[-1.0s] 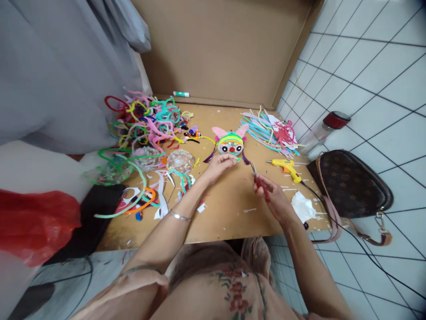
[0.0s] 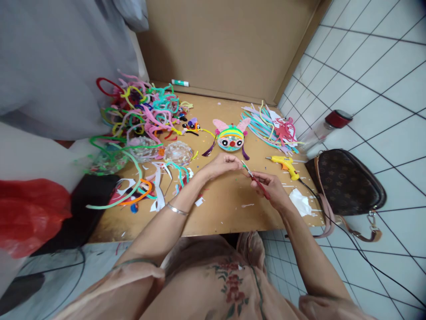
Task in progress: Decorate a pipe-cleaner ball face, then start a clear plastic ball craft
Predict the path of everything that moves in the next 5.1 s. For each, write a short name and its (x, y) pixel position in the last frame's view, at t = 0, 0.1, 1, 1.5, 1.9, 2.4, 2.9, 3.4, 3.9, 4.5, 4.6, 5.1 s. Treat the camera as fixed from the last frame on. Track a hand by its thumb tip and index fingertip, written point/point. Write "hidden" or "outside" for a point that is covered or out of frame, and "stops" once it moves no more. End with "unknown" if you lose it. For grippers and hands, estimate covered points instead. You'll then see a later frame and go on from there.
short green pipe cleaner: (244, 164) (244, 163) (245, 167) (244, 166) (243, 163) (234, 153) (238, 153) (233, 154) (225, 152) (231, 153) stops
red-handled scissors: (256, 181) (256, 182) (256, 184) (256, 184) (250, 185) (268, 175) (256, 156) (244, 154) (233, 161) (235, 161) stops
left hand: (244, 168)/(241, 171) (245, 169)/(242, 171) (246, 173)/(245, 175) (245, 172)/(243, 174) (243, 166)/(241, 166) (236, 145)/(228, 151) (235, 148)/(229, 150) (235, 156)/(231, 159) (231, 145)/(226, 150) (233, 148)/(229, 151) stops
right hand: (247, 183)/(245, 177) (247, 184)/(245, 179) (246, 185)/(244, 180) (247, 185)/(244, 181) (251, 194)/(248, 180) (251, 174)/(258, 171) (244, 152)/(251, 149) (233, 149)/(240, 143) (222, 158)/(225, 156) (225, 156)/(228, 160) stops

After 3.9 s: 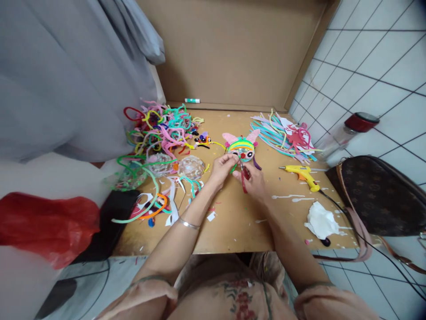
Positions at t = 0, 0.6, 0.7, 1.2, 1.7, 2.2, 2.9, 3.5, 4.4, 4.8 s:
short green pipe cleaner: (236, 165) (241, 166) (241, 165) (244, 165) (244, 162) (247, 169) (249, 167) (249, 165) (248, 158) (247, 159)
red-handled scissors: (244, 174) (246, 174) (246, 174) (248, 176) (260, 188) (251, 206) stops
left hand: (241, 158)/(237, 162) (243, 161)/(239, 164) (243, 161)/(239, 164) (245, 163)/(241, 165) (247, 162)/(242, 166) (247, 160)/(242, 163) (251, 164)/(246, 167) (245, 168)/(246, 170) (235, 157)/(236, 157) (239, 161)/(242, 159)
right hand: (233, 171)/(236, 168) (235, 169)/(239, 172) (235, 169)/(240, 173) (237, 170)/(241, 174) (256, 194)/(259, 189) (252, 179)/(251, 173) (248, 170)/(250, 174) (253, 162)/(249, 165) (260, 154)/(260, 160) (257, 154)/(256, 159)

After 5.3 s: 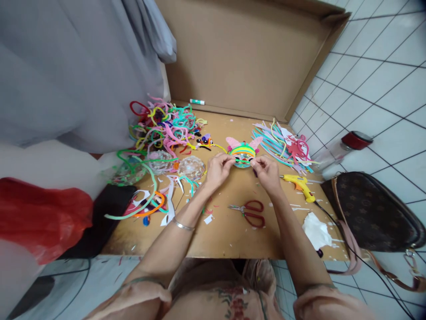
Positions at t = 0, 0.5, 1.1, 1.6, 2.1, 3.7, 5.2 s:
short green pipe cleaner: (243, 162) (242, 160) (242, 153) (246, 149) (244, 153) stops
left hand: (234, 160)/(236, 163) (231, 160)/(234, 162) (228, 152)/(229, 152) (236, 152)/(238, 153) (234, 154)/(237, 155) unknown
right hand: (252, 161)/(252, 167) (253, 159)/(250, 163) (256, 155)/(252, 161) (257, 151)/(253, 155) (252, 154)/(252, 156) (253, 155)/(253, 158) (257, 156)/(254, 158)

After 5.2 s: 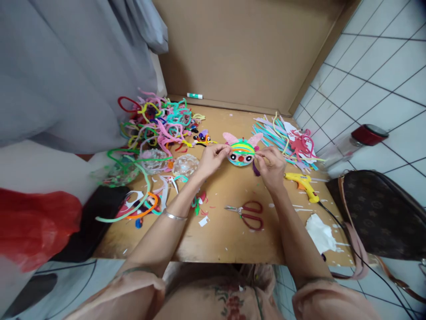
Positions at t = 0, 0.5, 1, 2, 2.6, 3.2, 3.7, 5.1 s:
short green pipe cleaner: (242, 151) (243, 153) (242, 153) (243, 154) (243, 154) (247, 148) (248, 152) (246, 159)
left hand: (231, 148)/(230, 156) (236, 154)/(234, 159) (231, 150)/(230, 158) (236, 153)/(234, 157) (232, 154)/(228, 156) (242, 160)/(245, 163) (247, 164)/(250, 165) (237, 163)/(237, 166)
right hand: (257, 154)/(253, 157) (256, 156)/(252, 157) (253, 159)/(253, 162) (257, 156)/(255, 161) (256, 158)/(256, 161) (247, 156)/(243, 157) (249, 155)/(247, 161) (256, 156)/(251, 158)

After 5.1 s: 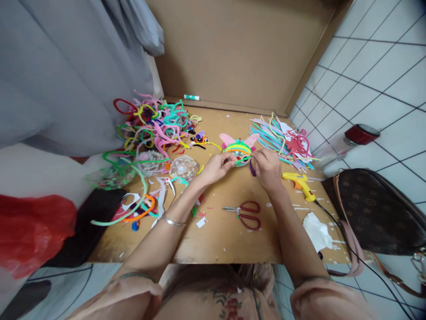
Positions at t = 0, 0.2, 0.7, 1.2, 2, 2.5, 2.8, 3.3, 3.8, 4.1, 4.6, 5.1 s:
short green pipe cleaner: (243, 159) (241, 157) (239, 151) (238, 151) (239, 155) (240, 155) (238, 155) (238, 154) stops
left hand: (234, 163)/(234, 166) (232, 159)/(233, 160) (227, 151)/(227, 157) (227, 150)/(227, 155) (229, 155)/(229, 157) (230, 154)/(229, 156) (228, 154)/(227, 156) (228, 153)/(226, 156) (231, 153)/(224, 154) stops

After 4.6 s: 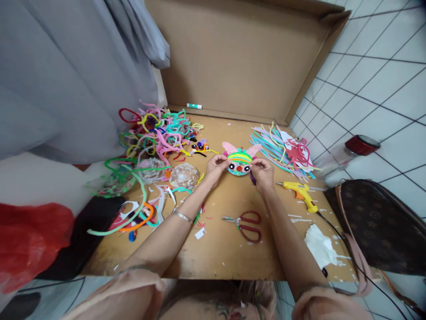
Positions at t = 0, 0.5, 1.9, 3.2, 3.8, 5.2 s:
yellow hot glue gun: (300, 191) (300, 191) (300, 191) (300, 191) (300, 191) (288, 178)
left hand: (233, 161)/(225, 161) (233, 161)/(224, 160) (236, 161)/(232, 165) unknown
right hand: (249, 164)/(252, 164) (249, 165)/(246, 165) (247, 165)/(242, 166) (243, 165)/(249, 160) (248, 164)/(252, 160) (288, 185)/(299, 181)

